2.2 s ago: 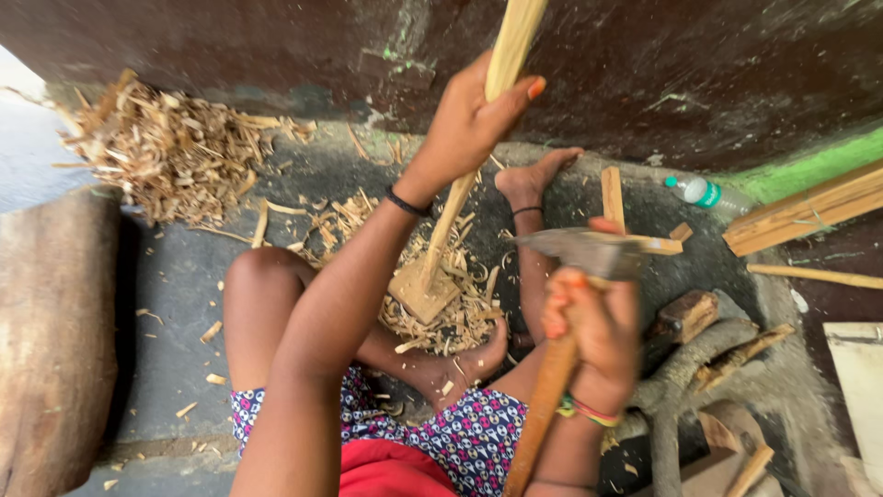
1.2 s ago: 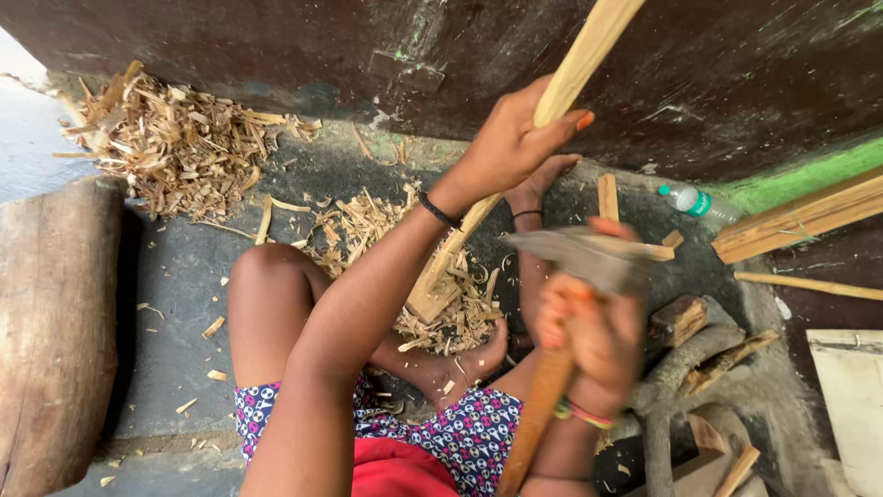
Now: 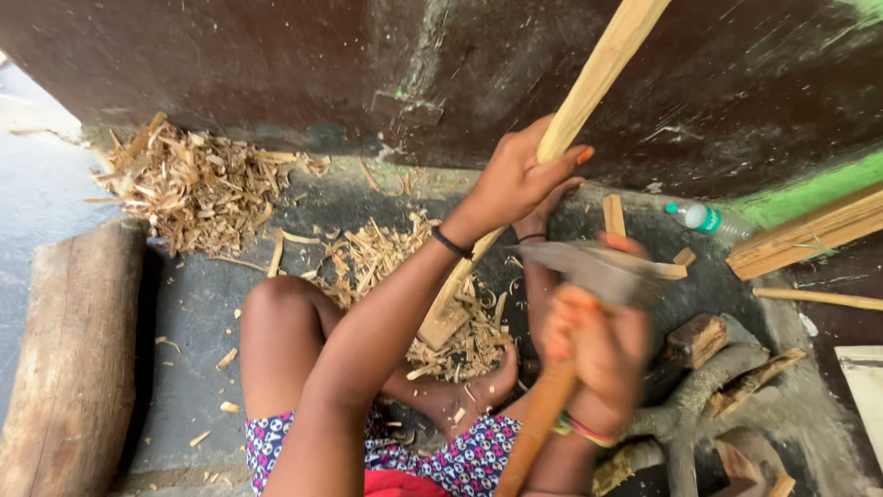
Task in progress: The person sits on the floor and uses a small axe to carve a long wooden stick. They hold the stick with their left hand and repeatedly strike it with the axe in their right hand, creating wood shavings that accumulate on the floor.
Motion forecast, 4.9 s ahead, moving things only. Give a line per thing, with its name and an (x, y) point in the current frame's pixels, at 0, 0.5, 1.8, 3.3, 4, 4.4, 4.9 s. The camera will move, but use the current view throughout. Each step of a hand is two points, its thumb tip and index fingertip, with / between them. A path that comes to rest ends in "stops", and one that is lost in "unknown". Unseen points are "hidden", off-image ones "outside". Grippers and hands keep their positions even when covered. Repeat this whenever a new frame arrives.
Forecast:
long pale wooden stick: (550, 146) (545, 148) (547, 135) (537, 135) (527, 130) (560, 130) (552, 127)
small axe with wooden handle: (566, 349) (498, 339) (506, 333) (505, 342) (515, 336) (534, 339) (570, 353)
left hand: (580, 158)/(579, 121) (574, 154)/(574, 112) (568, 144)/(572, 112) (561, 147)/(562, 129) (556, 140)/(556, 131) (586, 144)/(588, 115) (579, 137)/(583, 108)
right hand: (579, 293)/(608, 243) (480, 276)/(483, 266) (488, 284)/(502, 247) (495, 272)/(498, 279) (496, 281)/(511, 240) (515, 277)/(525, 248) (572, 296)/(601, 244)

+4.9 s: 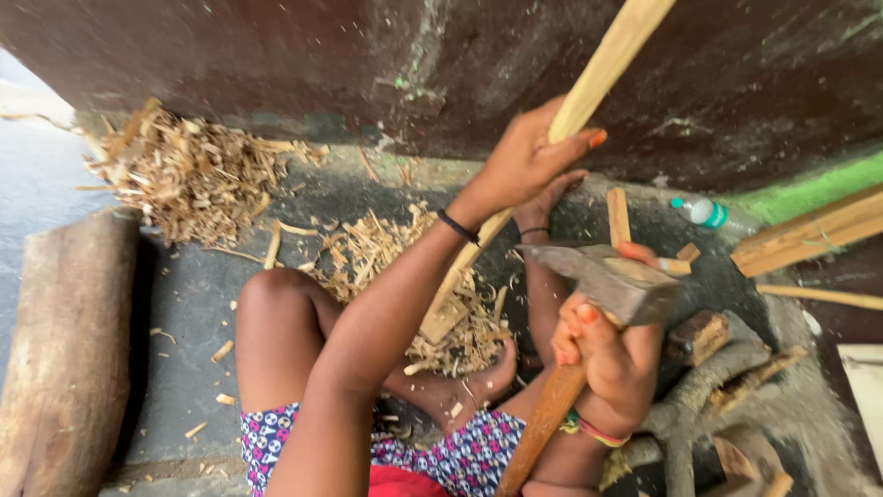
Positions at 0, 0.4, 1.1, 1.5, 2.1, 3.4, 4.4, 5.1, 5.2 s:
long pale wooden stick: (563, 128) (552, 120) (543, 129) (554, 122) (525, 124) (543, 136) (536, 134) (546, 139) (544, 139)
small axe with wooden handle: (575, 359) (509, 333) (507, 340) (532, 344) (509, 339) (500, 349) (545, 355) (551, 350) (567, 354)
left hand: (591, 140)/(595, 110) (582, 130)/(587, 103) (571, 135)/(578, 122) (585, 126)/(594, 99) (570, 128)/(545, 97) (578, 142)/(566, 141) (569, 143)/(559, 143) (576, 155)/(569, 152) (575, 153)/(563, 150)
right hand: (579, 302)/(610, 249) (491, 277)/(508, 236) (488, 283)/(498, 246) (520, 286)/(539, 242) (496, 281)/(510, 244) (479, 289)/(488, 266) (536, 299)/(557, 248) (548, 293)/(571, 243) (574, 299)/(603, 244)

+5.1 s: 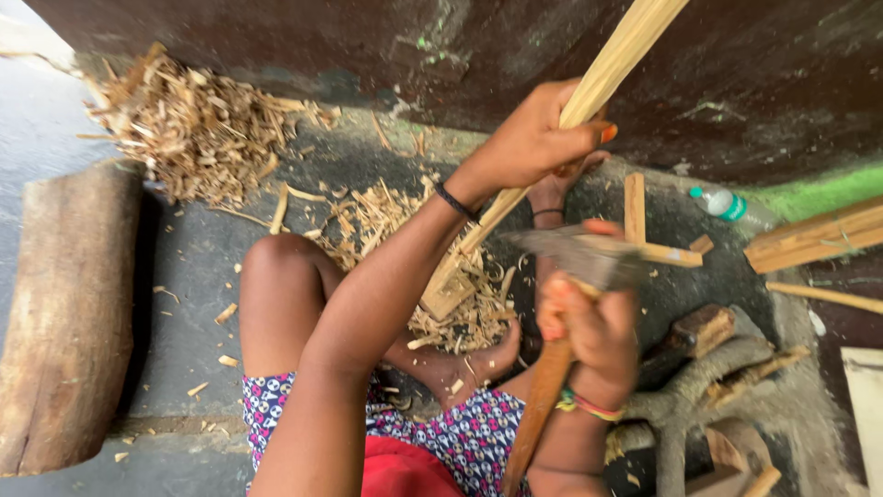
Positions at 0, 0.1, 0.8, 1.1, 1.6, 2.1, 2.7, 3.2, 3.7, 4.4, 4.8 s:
long pale wooden stick: (574, 116) (571, 115) (570, 119) (558, 108) (570, 100) (532, 103) (553, 104) (571, 119) (569, 117) (576, 124) (582, 138)
small axe with wooden handle: (561, 337) (578, 342) (557, 342) (500, 328) (508, 315) (571, 339) (533, 329) (504, 323) (555, 339) (560, 337) (541, 323)
left hand: (605, 134)/(596, 131) (604, 133)/(590, 129) (601, 138)/(592, 134) (583, 126)/(585, 112) (597, 105)/(584, 83) (576, 97)/(556, 101) (584, 111)/(584, 93) (601, 129)/(602, 98) (599, 126)/(606, 107) (606, 139)/(605, 118) (607, 154)/(615, 125)
right hand: (562, 279)/(590, 228) (590, 287)/(625, 232) (549, 286)/(578, 236) (480, 274)/(497, 235) (497, 257)/(512, 218) (576, 281)/(605, 229) (529, 265)/(555, 219) (489, 259)/(504, 220) (560, 276)/(585, 231) (564, 272)/(597, 221) (533, 258)/(559, 208)

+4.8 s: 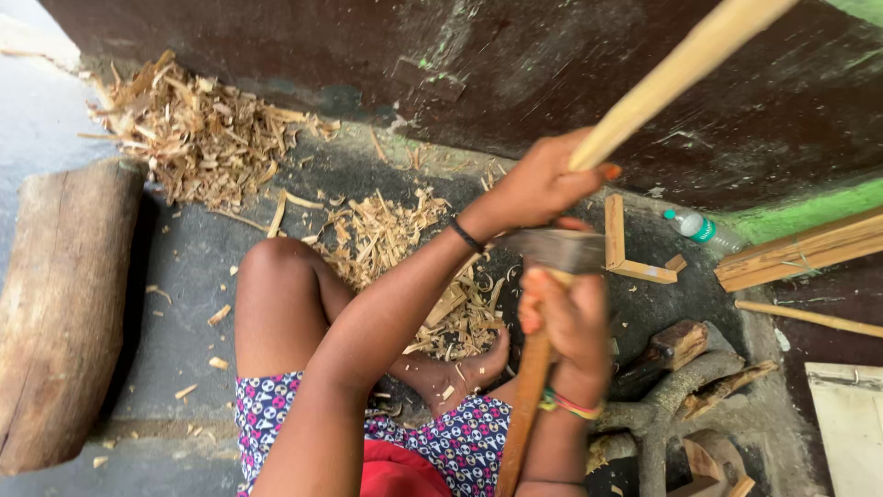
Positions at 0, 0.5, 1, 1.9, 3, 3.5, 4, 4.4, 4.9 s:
long pale wooden stick: (584, 157) (599, 160) (589, 145) (575, 139) (586, 134) (564, 128) (551, 110) (558, 105) (555, 116)
small axe with wooden handle: (541, 333) (522, 337) (526, 334) (518, 338) (522, 342) (581, 368) (531, 332) (500, 330) (549, 343)
left hand: (607, 173)/(614, 146) (625, 175)/(624, 162) (613, 164)/(619, 143) (604, 153)/(597, 147) (606, 151)/(612, 139) (592, 141)/(586, 139) (578, 121)/(575, 122) (589, 117)/(586, 102) (581, 128)/(577, 126)
right hand: (534, 270)/(559, 222) (514, 270)/(519, 255) (522, 269)/(535, 239) (510, 275)/(528, 235) (507, 277)/(518, 255) (591, 309)/(622, 258) (525, 271)/(550, 225) (489, 274)/(509, 231) (550, 286)/(579, 236)

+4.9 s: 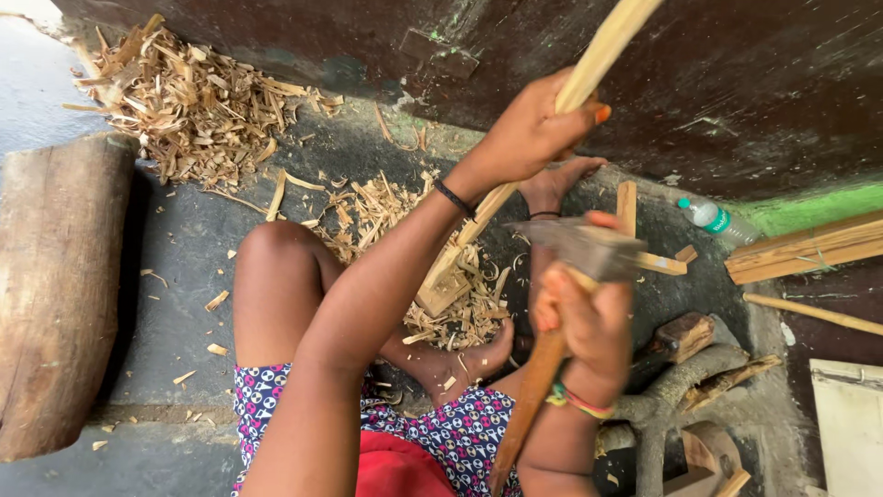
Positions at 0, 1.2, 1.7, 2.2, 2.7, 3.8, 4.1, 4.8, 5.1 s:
long pale wooden stick: (568, 101) (540, 100) (560, 113) (590, 125) (574, 108) (584, 121) (579, 104) (588, 118) (585, 113)
small axe with wooden handle: (553, 334) (531, 330) (584, 347) (537, 334) (504, 318) (595, 365) (510, 317) (495, 324) (592, 355)
left hand: (595, 114)/(591, 111) (581, 109)/(561, 92) (597, 122)/(581, 125) (603, 145)/(610, 144) (588, 123)/(586, 130) (602, 137)/(601, 137) (587, 126)/(593, 124) (595, 141)/(604, 139) (597, 128)/(599, 135)
right hand: (556, 277)/(588, 226) (525, 276)/(545, 236) (588, 298)/(619, 241) (529, 274)/(550, 230) (497, 263)/(513, 221) (602, 306)/(646, 252) (504, 260)/(521, 215) (480, 274)/(492, 247) (606, 301)/(640, 251)

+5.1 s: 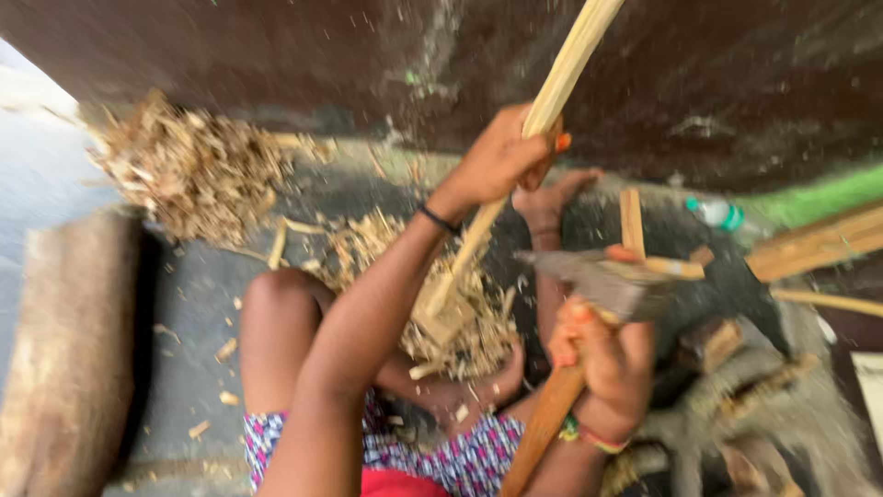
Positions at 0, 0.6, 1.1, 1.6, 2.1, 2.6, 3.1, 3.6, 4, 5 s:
long pale wooden stick: (537, 127) (544, 125) (542, 135) (559, 137) (534, 125) (520, 121) (534, 125) (520, 133) (511, 135) (515, 143)
small axe with wooden handle: (573, 360) (530, 339) (502, 340) (530, 348) (577, 370) (515, 345) (499, 342) (497, 332) (499, 329) (584, 333)
left hand: (550, 139)/(554, 146) (556, 144)/(563, 144) (553, 153)/(556, 156) (569, 158)/(575, 156) (547, 141)/(551, 139) (531, 136)/(536, 138) (553, 139)/(550, 144) (543, 147)/(540, 142) (538, 146)/(534, 145) (541, 155)/(537, 162)
right hand: (579, 305)/(607, 252) (524, 280)/(543, 233) (489, 283)/(500, 243) (523, 291)/(543, 246) (590, 317)/(626, 262) (501, 285)/(519, 241) (513, 176)/(611, 158) (486, 279)/(497, 242) (487, 274)/(499, 237) (592, 268)/(612, 208)

